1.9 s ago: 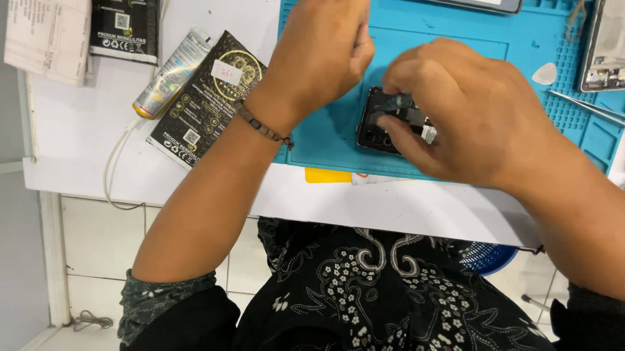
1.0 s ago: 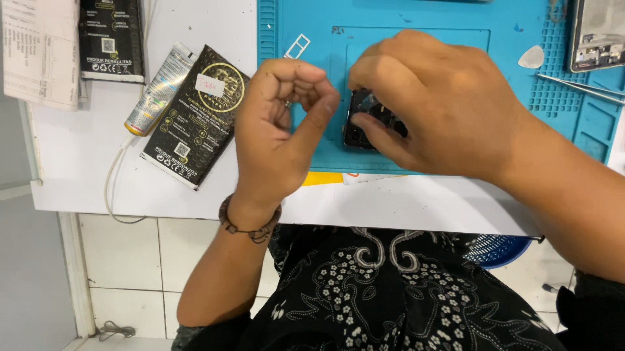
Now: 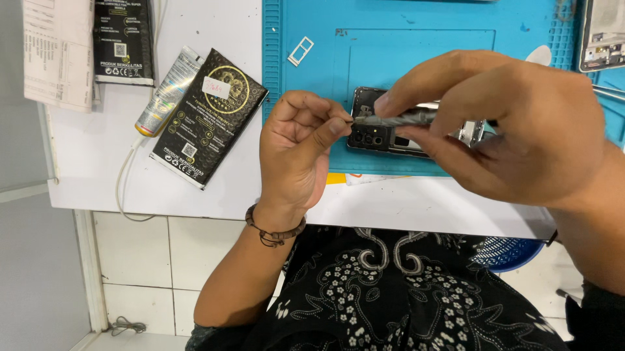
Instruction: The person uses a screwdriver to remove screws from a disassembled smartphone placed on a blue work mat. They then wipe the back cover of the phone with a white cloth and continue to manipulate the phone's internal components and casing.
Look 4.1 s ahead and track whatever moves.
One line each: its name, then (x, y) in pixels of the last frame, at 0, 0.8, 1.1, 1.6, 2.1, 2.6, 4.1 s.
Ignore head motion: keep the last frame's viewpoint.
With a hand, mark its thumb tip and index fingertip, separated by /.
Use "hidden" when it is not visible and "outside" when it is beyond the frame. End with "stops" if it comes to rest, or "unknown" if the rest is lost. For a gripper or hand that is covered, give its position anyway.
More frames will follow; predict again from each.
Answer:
silver precision screwdriver: (422, 117) (398, 103) (391, 103) (397, 103) (406, 105) (390, 104) (443, 84)
left hand: (342, 124)/(322, 110) (372, 133)/(371, 98) (371, 132)/(367, 101) (325, 53)/(320, 50) unknown
right hand: (406, 126)/(439, 155) (396, 103)/(407, 91) (379, 106)/(405, 93) (372, 117)/(401, 87) (386, 100)/(402, 93) (382, 113)/(387, 90) (403, 89)/(446, 67)

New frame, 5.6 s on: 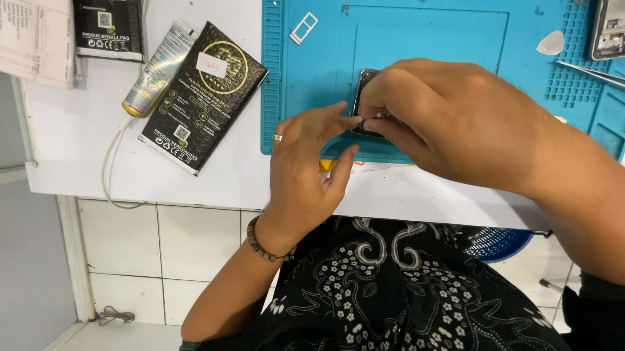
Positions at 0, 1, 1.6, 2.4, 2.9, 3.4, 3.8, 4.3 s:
silver precision screwdriver: (379, 116) (379, 125) (387, 131) (370, 119) (388, 111) (454, 105) (460, 108) (433, 128)
left hand: (354, 144)/(345, 109) (317, 26)/(327, 31) (327, 39)/(325, 48) (324, 129)/(310, 107) (334, 135)/(313, 112) (345, 136)/(329, 119) (348, 134)/(333, 119) (388, 145)/(381, 117)
right hand: (374, 121)/(375, 108) (358, 136)/(392, 114) (362, 122)/(384, 121) (352, 130)/(369, 103) (364, 112)/(383, 101) (421, 118)/(492, 80) (424, 123)/(493, 88) (422, 141)/(453, 122)

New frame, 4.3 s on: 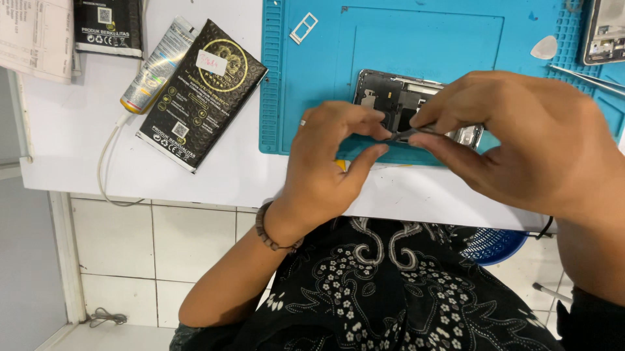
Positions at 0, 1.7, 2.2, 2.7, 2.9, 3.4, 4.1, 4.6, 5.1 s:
silver precision screwdriver: (428, 130) (409, 139) (420, 140) (409, 136) (413, 135) (415, 132) (423, 126) (518, 108) (516, 111)
left hand: (383, 147)/(377, 118) (336, 21)/(324, 25) unknown
right hand: (417, 143)/(447, 124) (375, 158)/(421, 127) (397, 130)/(427, 129) (397, 144)/(414, 120) (386, 142)/(429, 128) (398, 125)/(429, 122) (400, 123)/(424, 114) (493, 119)/(554, 90) (487, 113)/(559, 93)

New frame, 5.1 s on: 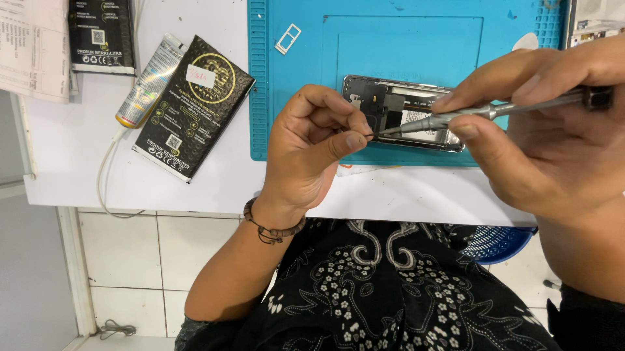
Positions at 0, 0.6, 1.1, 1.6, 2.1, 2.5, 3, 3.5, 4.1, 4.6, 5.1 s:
silver precision screwdriver: (486, 112) (418, 108) (420, 103) (404, 111) (406, 110) (412, 109) (424, 101) (414, 101) (420, 103) (417, 104) (480, 100)
left hand: (362, 139)/(344, 113) (384, 132)/(390, 101) (385, 136)/(382, 100) (349, 103)/(351, 75) (325, 28)/(311, 36) (296, 33)/(312, 43) unknown
right hand: (460, 115)/(522, 94) (418, 111)/(443, 103) (408, 107)/(423, 92) (378, 123)/(417, 97) (398, 120)/(405, 98) (406, 107)/(408, 97) (387, 101)/(433, 92) (399, 109)/(407, 84) (392, 103)/(424, 89) (401, 111)/(408, 93) (443, 121)/(514, 65)

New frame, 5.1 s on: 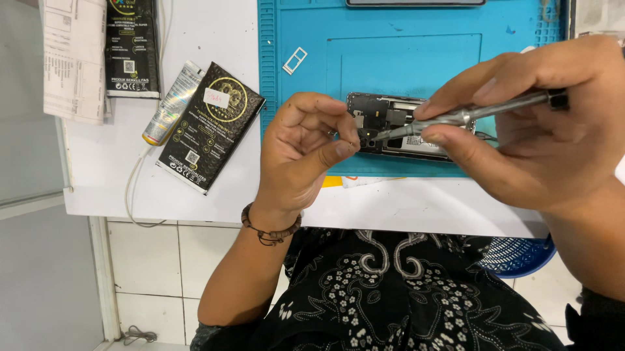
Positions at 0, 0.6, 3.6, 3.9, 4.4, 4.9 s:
silver precision screwdriver: (464, 116) (465, 116) (380, 120) (377, 120) (381, 116) (423, 115)
right hand: (433, 136)/(491, 86) (430, 133)/(496, 88) (373, 116)/(377, 108) (373, 120)/(374, 112) (373, 119)/(379, 102) (398, 122)/(446, 81)

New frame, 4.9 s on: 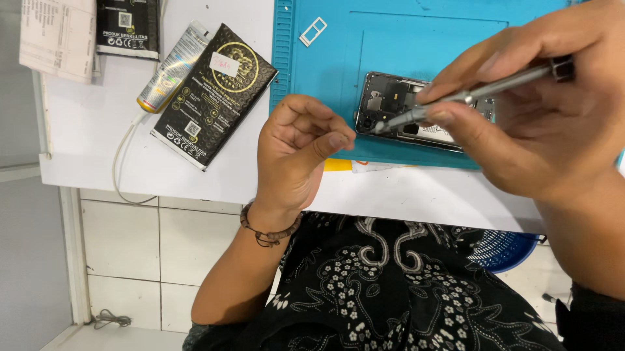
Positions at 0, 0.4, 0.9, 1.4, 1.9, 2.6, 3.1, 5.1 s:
silver precision screwdriver: (465, 98) (450, 103) (426, 113) (391, 107) (373, 114) (366, 117) (374, 117) (526, 64)
left hand: (344, 137)/(326, 118) (347, 140)/(330, 119) (355, 134)/(333, 115) (362, 142)/(352, 105) (358, 140)/(347, 107) (357, 141)/(345, 105) (321, 150)/(329, 153) outside
right hand: (434, 106)/(498, 62) (419, 116)/(483, 75) (390, 125)/(451, 117) (382, 110)/(394, 98) (368, 112)/(375, 105) (374, 108)/(378, 111) (356, 119)/(386, 104) (521, 71)/(537, 72)

